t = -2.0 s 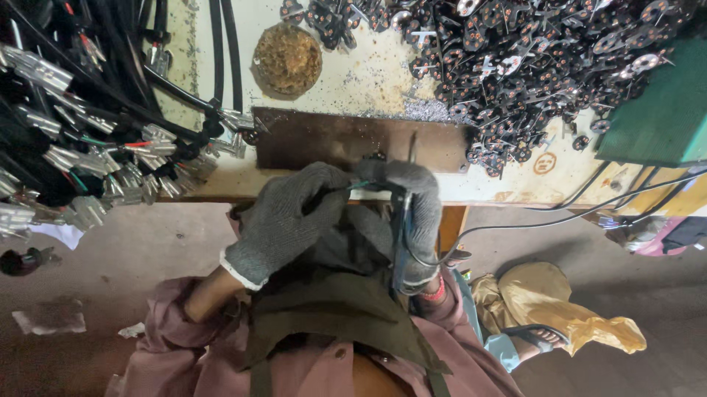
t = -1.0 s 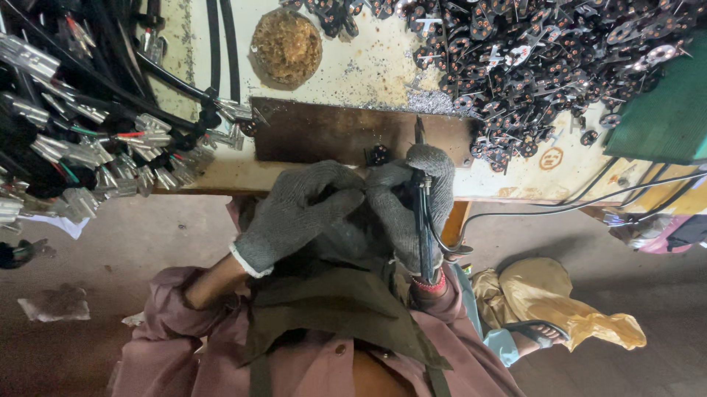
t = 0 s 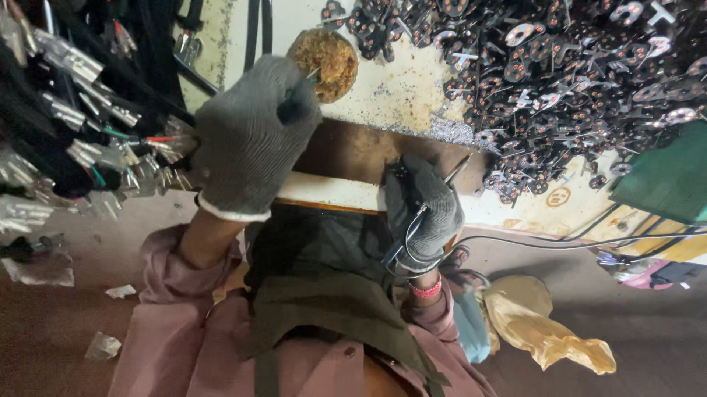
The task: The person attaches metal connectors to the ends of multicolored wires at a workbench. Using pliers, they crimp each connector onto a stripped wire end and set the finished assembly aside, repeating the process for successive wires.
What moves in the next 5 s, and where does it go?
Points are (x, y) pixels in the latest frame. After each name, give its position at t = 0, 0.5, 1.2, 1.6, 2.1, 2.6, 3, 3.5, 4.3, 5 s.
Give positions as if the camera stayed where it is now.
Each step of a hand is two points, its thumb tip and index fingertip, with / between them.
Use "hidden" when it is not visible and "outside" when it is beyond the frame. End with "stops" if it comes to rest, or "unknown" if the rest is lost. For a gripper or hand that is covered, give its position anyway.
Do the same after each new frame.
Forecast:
soldering iron with blue handle: (421, 210) (403, 206) (408, 232) (399, 235) (406, 230) (407, 232) (406, 233) (409, 229) (468, 230) (459, 248)
black cable with green and red wires: (310, 76) (369, 170) (252, 205) stops
small round black contact plate: (398, 168) (379, 159) (382, 157) (382, 157) (382, 157) (382, 157) (382, 157) (382, 157) (378, 162) (377, 166)
left hand: (300, 73)/(293, 87) (361, 175)/(356, 163) (368, 170)/(365, 159) (369, 185)/(370, 171) (369, 177)/(372, 161) (372, 180)/(374, 160) (369, 182)/(369, 169) (372, 176)/(370, 164) (364, 177)/(367, 165) (371, 181)/(361, 180)
right hand: (390, 174)/(403, 162) (377, 180)/(400, 165) (392, 208)/(394, 205) (384, 215)/(394, 211) (388, 207)/(395, 204) (392, 206)/(396, 206) (398, 213)/(399, 206) (390, 211)/(398, 203) (459, 222)/(455, 209) (447, 206)/(445, 206)

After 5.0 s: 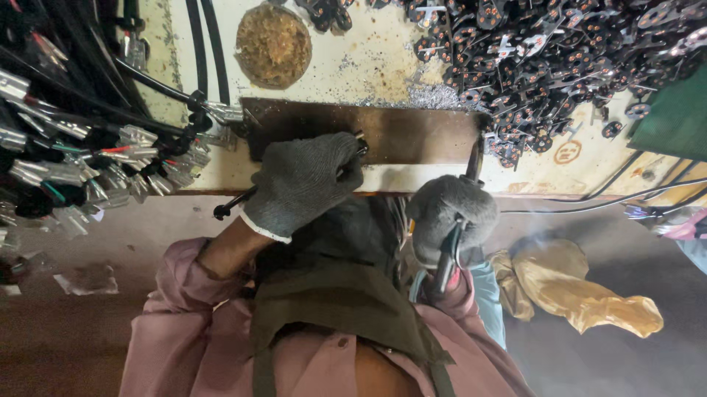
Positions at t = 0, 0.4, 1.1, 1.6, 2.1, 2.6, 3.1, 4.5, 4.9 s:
soldering iron with blue handle: (458, 221) (411, 172) (408, 201) (417, 196) (425, 184) (425, 184) (433, 187) (402, 189) (408, 183)
black cable with green and red wires: (235, 202) (237, 201) (349, 157) (357, 155) (363, 154) (367, 154) (241, 37) (241, 196) (239, 197)
small round black contact plate: (360, 144) (363, 139) (370, 129) (358, 115) (366, 119) (367, 130) outside (368, 147) (368, 148)
left hand: (358, 162)/(347, 162) (367, 171)/(347, 158) (347, 162)/(332, 135) (343, 157)/(338, 146) (350, 159)/(347, 146) (354, 166)/(349, 157) (237, 37)/(232, 43) (357, 158)/(352, 150) (358, 151)/(351, 146)
right hand: (441, 178)/(439, 178) (376, 148)/(408, 140) (370, 167)/(394, 152) (370, 162)/(389, 157) (374, 164)/(407, 143) (379, 166)/(416, 144) (396, 165)/(417, 154) (364, 170)/(384, 147) (372, 164)/(388, 147)

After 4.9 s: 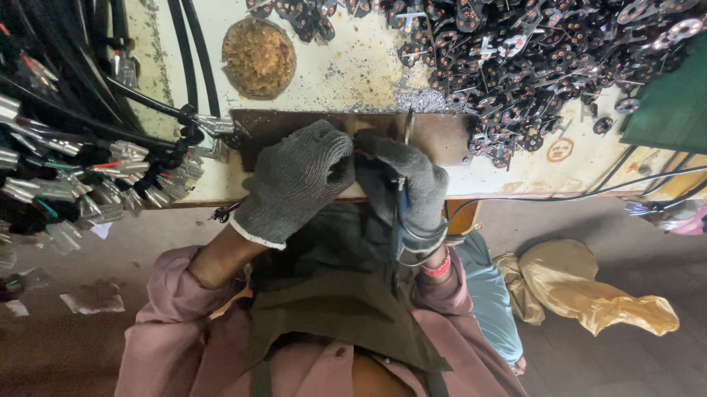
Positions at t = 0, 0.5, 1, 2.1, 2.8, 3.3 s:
soldering iron with blue handle: (401, 187) (394, 222) (400, 221) (395, 224) (399, 223) (444, 211)
left hand: (349, 157)/(342, 153) (352, 165)/(346, 157) (352, 181)/(348, 161) (361, 181)/(352, 165) (357, 181)/(347, 166) (348, 169)/(338, 161)
right hand: (364, 170)/(379, 152) (375, 213)/(380, 197) (377, 199)/(382, 194) (373, 212)/(376, 199) (373, 209)/(378, 197) (416, 194)/(421, 190)

